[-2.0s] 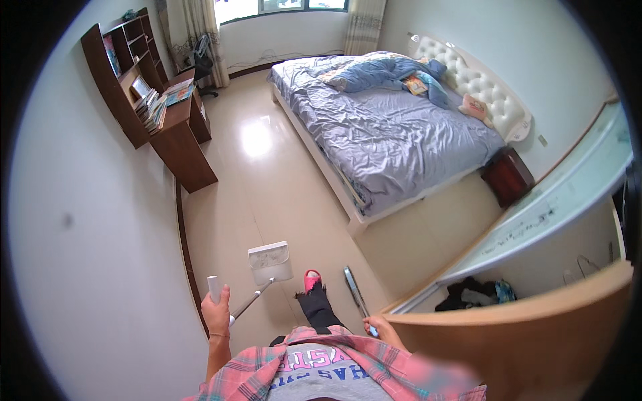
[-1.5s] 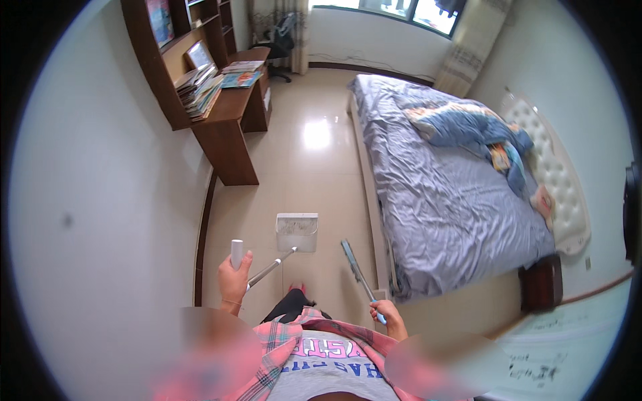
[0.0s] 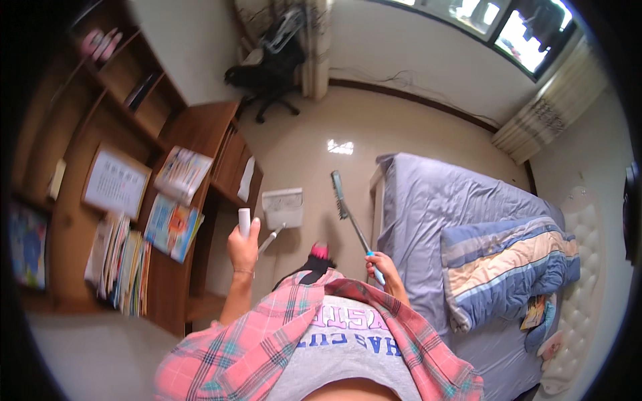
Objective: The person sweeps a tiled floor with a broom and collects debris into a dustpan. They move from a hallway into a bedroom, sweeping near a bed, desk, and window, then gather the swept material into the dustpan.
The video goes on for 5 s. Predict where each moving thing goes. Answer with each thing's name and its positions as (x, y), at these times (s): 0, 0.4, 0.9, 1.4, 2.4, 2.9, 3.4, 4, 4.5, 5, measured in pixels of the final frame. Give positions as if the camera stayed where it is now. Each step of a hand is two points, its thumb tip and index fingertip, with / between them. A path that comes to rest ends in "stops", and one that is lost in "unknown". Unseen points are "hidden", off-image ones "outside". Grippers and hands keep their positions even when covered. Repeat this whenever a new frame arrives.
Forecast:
white long-handled dustpan: (283, 211) (333, 115) (380, 66) (425, 61) (517, 113) (538, 129) (542, 145) (542, 145) (542, 142) (541, 140)
blue broom with metal handle: (339, 192) (374, 116) (430, 107) (449, 144) (526, 160) (540, 161) (543, 158) (536, 149) stops
left hand: (256, 222)/(252, 235) (289, 117)/(284, 129) (349, 58)/(343, 65) (411, 50)/(404, 52) (509, 96)/(503, 95) (534, 115)/(529, 112) (539, 120)/(537, 119) (541, 122)/(538, 120) stops
right hand: (365, 261)/(367, 260) (387, 172)/(389, 174) (425, 126)/(426, 127) (432, 152)/(430, 152) (506, 167)/(505, 168) (531, 169)/(530, 170) (537, 161)/(536, 162) (533, 157)/(533, 159) (524, 150)/(525, 153) (526, 142)/(526, 147)

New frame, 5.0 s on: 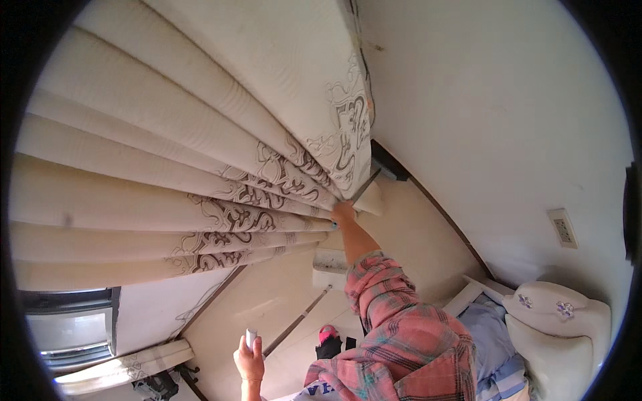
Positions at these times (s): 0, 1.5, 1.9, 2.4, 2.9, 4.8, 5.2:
white long-handled dustpan: (329, 271) (321, 286) (325, 286) (323, 292) (316, 293) hidden hidden
blue broom with metal handle: (387, 165) (415, 209) (433, 261) (447, 273) (368, 287) (401, 312) (436, 319)
left hand: (258, 335)/(253, 341) (248, 343)/(242, 342) (258, 345)/(252, 347) (248, 355)/(241, 354) (250, 351)/(240, 346) unknown
right hand: (341, 209)/(356, 201) (440, 292)/(445, 283) (420, 351)/(428, 343) (421, 339)/(426, 335) (385, 373)/(386, 373) (359, 306)/(357, 309) (417, 303)/(420, 304)

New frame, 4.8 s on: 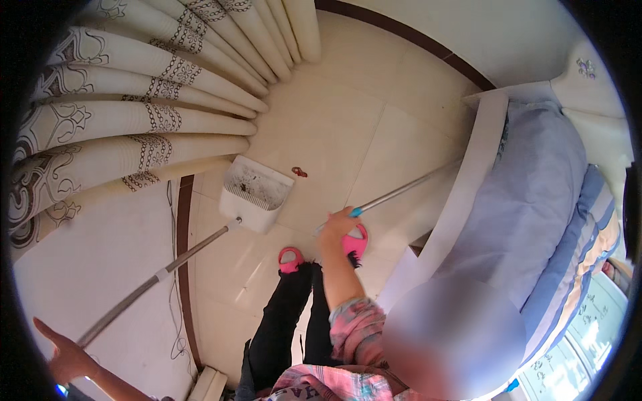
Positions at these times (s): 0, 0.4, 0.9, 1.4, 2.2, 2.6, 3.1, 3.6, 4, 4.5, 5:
white long-handled dustpan: hidden hidden (249, 201) (249, 201) (249, 201) (249, 201) (249, 201) outside outside outside outside
blue broom with metal handle: (416, 182) (450, 183) (408, 203) (424, 208) (420, 238) (488, 130) (380, 207) (293, 75) (236, 198) (270, 238) (143, 297)
right hand: (348, 210)/(347, 218) (414, 175)/(417, 175) (366, 191)/(358, 191) (412, 194)/(400, 188) (319, 355)/(305, 368) (436, 240)/(421, 259) (385, 352)/(379, 363) (359, 219)/(361, 208) (390, 316)/(394, 290) (346, 334)/(349, 320) (273, 365)/(275, 341)

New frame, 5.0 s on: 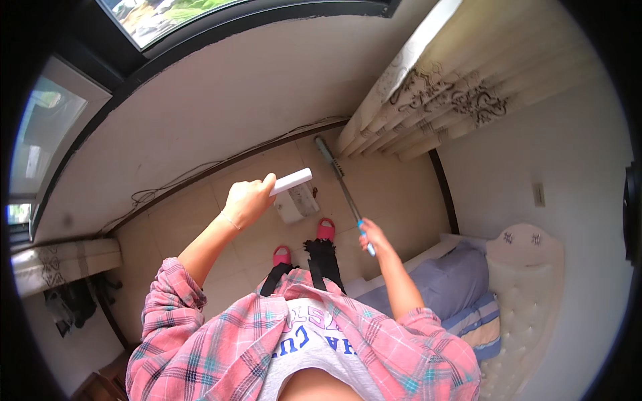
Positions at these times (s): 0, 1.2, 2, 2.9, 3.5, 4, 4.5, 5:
white long-handled dustpan: (295, 204) (270, 196) (276, 191) (269, 195) (256, 207) (253, 210) (246, 213) (217, 229)
blue broom with metal handle: (329, 156) (401, 123) (398, 120) (380, 132) (296, 169) (322, 197) (303, 196) (326, 238)
left hand: (272, 194)/(267, 185) (219, 202)/(215, 197) (222, 195)/(216, 194) (226, 210)/(221, 206) (209, 206)/(206, 201) (201, 217)/(199, 210) (184, 209)/(178, 205) (157, 233)/(159, 229)
right hand: (364, 224)/(363, 221) (413, 158)/(411, 162) (425, 146)/(426, 151) (399, 178)/(400, 175) (348, 250)/(351, 241) (312, 267)/(318, 261) (337, 286)/(337, 286) (293, 281)/(295, 285)

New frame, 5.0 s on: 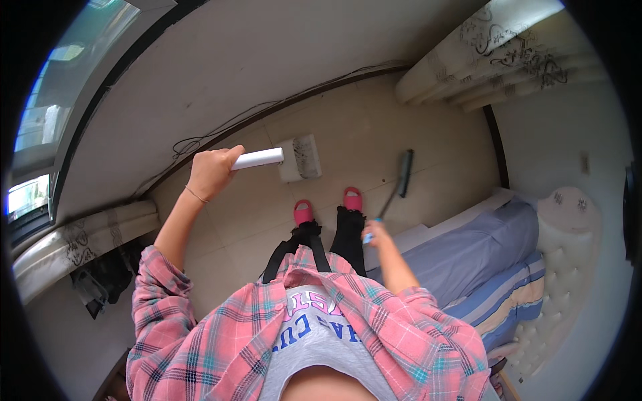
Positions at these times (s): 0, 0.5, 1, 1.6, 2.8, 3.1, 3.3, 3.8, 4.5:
white long-handled dustpan: (298, 160) (287, 165) (250, 185) stops
blue broom with metal handle: (404, 174) (337, 143) (360, 159) (356, 166) (343, 178) (346, 168) (355, 165) (364, 165) (374, 164)
left hand: (233, 162)/(237, 156) (233, 165)/(232, 160) (296, 179)/(305, 159) (364, 206)/(373, 197) (319, 172)/(329, 163) (316, 144)/(329, 136) (318, 123)/(330, 120) (345, 103)/(354, 104) (330, 232)/(339, 223)
right hand: (369, 221)/(372, 225) (366, 243)/(369, 244) (354, 184)/(356, 187) (371, 189)/(361, 196) (209, 287)/(205, 288) (261, 275)/(264, 275) (259, 269)/(257, 263) (242, 277)/(203, 265) (353, 212)/(351, 218)

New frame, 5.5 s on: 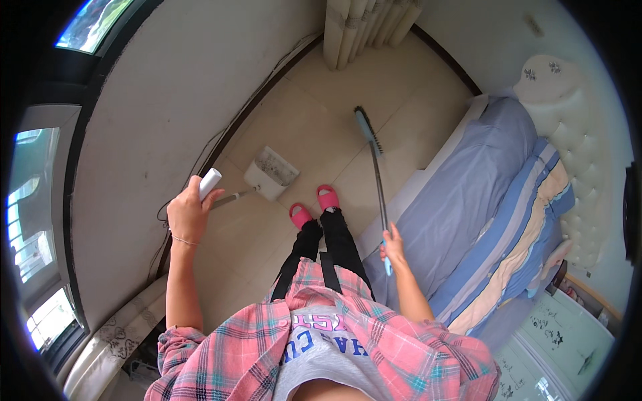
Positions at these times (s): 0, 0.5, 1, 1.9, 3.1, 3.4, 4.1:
white long-handled dustpan: (270, 174) (280, 170) (269, 177) (267, 183) (258, 181) (243, 181) (225, 186)
blue broom with metal handle: (368, 131) (373, 141) (342, 126) (364, 125) (334, 116) (325, 74) (303, 77)
left hand: (218, 189)/(200, 188) (213, 190)/(200, 193) (209, 195)/(201, 197) (208, 197)/(203, 196) (191, 216)/(186, 219) (180, 231)/(178, 235) (168, 245)/(164, 250)
right hand: (384, 229)/(391, 221) (363, 217)/(367, 206) (384, 213)/(388, 198) (407, 215)/(406, 196) (379, 186)/(383, 171) (350, 128)/(352, 118) (342, 128)/(344, 118)

